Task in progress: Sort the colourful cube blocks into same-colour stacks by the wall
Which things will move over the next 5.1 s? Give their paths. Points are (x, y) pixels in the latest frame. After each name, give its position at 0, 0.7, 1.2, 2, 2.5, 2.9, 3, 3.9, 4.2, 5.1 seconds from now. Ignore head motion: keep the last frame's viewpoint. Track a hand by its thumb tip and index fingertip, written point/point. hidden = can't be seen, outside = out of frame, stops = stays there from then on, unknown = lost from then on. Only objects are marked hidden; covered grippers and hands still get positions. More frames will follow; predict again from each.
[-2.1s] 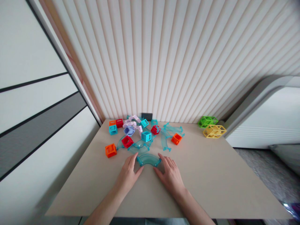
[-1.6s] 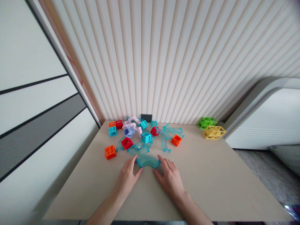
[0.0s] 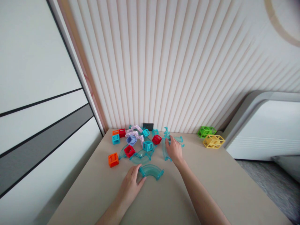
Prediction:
translucent teal curved track: (167, 136) (152, 165) (150, 166) (152, 167) stops
right hand: (167, 139)/(168, 136) (158, 169)/(157, 160) (156, 172)/(156, 162) (158, 175)/(158, 163) (157, 177)/(161, 161) (158, 177)/(162, 159) (158, 177)/(162, 159) (160, 176)/(166, 159) (157, 177)/(165, 160) (159, 177)/(162, 166)

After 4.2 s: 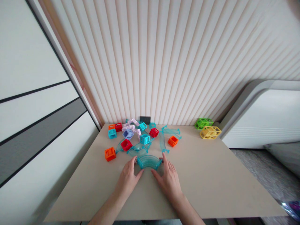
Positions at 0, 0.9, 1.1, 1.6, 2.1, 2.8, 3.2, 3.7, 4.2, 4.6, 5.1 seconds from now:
translucent teal curved track: (149, 162) (149, 162) (150, 162) (150, 162) (162, 160) (190, 129) (189, 126) (186, 127) stops
translucent teal curved track: (149, 159) (149, 160) (150, 160) (150, 160) (162, 157) (190, 128) (189, 125) (186, 126) stops
left hand: (141, 167)/(137, 157) (142, 167)/(138, 159) (142, 167)/(138, 160) (142, 167)/(138, 160) (153, 164)/(150, 156) (183, 133)/(180, 128) (184, 128)/(181, 124) unknown
right hand: (154, 168)/(162, 153) (157, 169)/(159, 158) (157, 169)/(161, 156) (158, 169)/(161, 157) (169, 166)/(175, 154) (194, 134)/(199, 129) (192, 130)/(196, 126) (190, 130)/(194, 126) (190, 128)/(194, 126) (190, 128)/(194, 126) (190, 131)/(194, 126)

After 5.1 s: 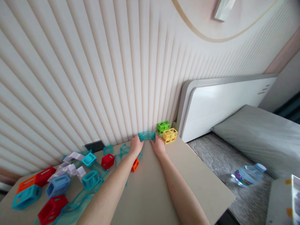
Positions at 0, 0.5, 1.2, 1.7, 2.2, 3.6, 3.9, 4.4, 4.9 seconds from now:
orange cube block: (135, 165) (135, 165) (135, 165) (135, 165) (135, 165) (137, 156) stops
left hand: (143, 141)/(140, 138) (143, 140)/(140, 139) (143, 141)/(140, 139) (144, 140)/(141, 138) (140, 143)/(139, 138) (83, 224)/(92, 217) outside/(46, 216) outside outside
right hand: (152, 139)/(155, 133) (152, 139)/(155, 134) (153, 139)/(155, 140) (153, 138)/(154, 141) (153, 141)/(153, 144) (136, 159)/(135, 151) (137, 159)/(138, 151) stops

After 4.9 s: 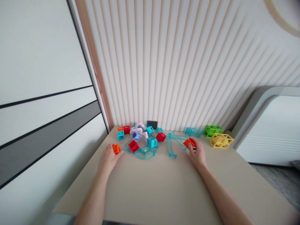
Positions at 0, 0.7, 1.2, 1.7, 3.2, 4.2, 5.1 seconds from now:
orange cube block: (189, 144) (179, 141) (174, 145) (164, 149) (160, 147) (165, 146) (159, 149)
orange cube block: (116, 149) (138, 143) (159, 154) (155, 154) (156, 155) (160, 155) (156, 159)
left hand: (121, 150)/(115, 146) (142, 144)/(139, 135) (163, 157)/(159, 148) (161, 157)/(158, 147) (155, 149)/(154, 143) (127, 124)/(127, 122) (126, 133)/(125, 130)
right hand: (190, 143)/(189, 139) (180, 140)/(180, 136) (177, 145)/(174, 140) (169, 151)/(169, 140) (160, 155)/(160, 142) (164, 154)/(166, 143) (161, 158)/(162, 145)

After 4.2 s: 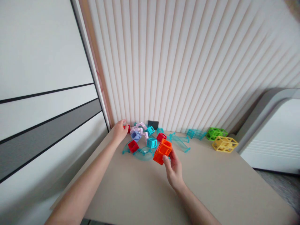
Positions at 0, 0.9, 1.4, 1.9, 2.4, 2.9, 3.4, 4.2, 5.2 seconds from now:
orange cube block: (165, 148) (160, 151) (158, 153) (156, 154) (154, 156) (153, 156) (152, 157) (151, 158) (166, 146)
orange cube block: (160, 157) (157, 161) (156, 162) (154, 164) (153, 166) (152, 166) (152, 167) (151, 168) (162, 156)
orange cube block: hidden hidden (119, 140) (119, 142) (119, 143) hidden hidden hidden (143, 137)
left hand: (128, 124)/(127, 121) (127, 132)/(125, 129) (128, 133)/(127, 131) (128, 134)/(127, 131) (126, 134)/(124, 131) (125, 131)/(121, 135) (126, 133)/(121, 133) (126, 132)/(123, 129) (147, 135)/(144, 132)
right hand: (165, 156)/(167, 144) (160, 161)/(163, 147) (159, 162)/(161, 148) (156, 165)/(159, 150) (155, 167)/(157, 151) (155, 168)/(156, 152) (154, 169)/(156, 152) (154, 169)/(155, 152) (166, 154)/(170, 143)

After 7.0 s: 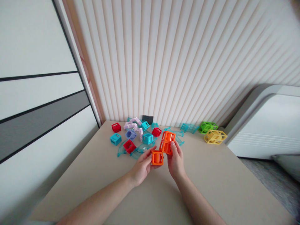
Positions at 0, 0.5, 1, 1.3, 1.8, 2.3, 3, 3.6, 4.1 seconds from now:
orange cube block: (168, 138) (167, 140) (165, 141) (161, 141) (150, 135) (149, 135) (152, 136) stops
orange cube block: (165, 148) (164, 151) (160, 150) (156, 151) (150, 146) (149, 146) (152, 148) stops
orange cube block: (157, 158) (154, 159) (155, 161) (153, 161) (151, 158) (150, 158) (152, 160) (155, 158) (153, 158)
left hand: (153, 153)/(156, 147) (160, 158)/(158, 148) (161, 158)/(160, 149) (155, 153)/(158, 150) (150, 150)/(153, 145) (152, 150)/(152, 144) (154, 153)/(155, 147) (148, 148)/(153, 145) (151, 150)/(149, 143)
right hand: (172, 142)/(169, 137) (170, 144)/(171, 137) (166, 147)/(171, 137) (162, 149)/(169, 135) (156, 151)/(153, 144) (154, 154)/(151, 146) (157, 152)/(157, 148) (161, 150)/(158, 144) (160, 151)/(156, 145)

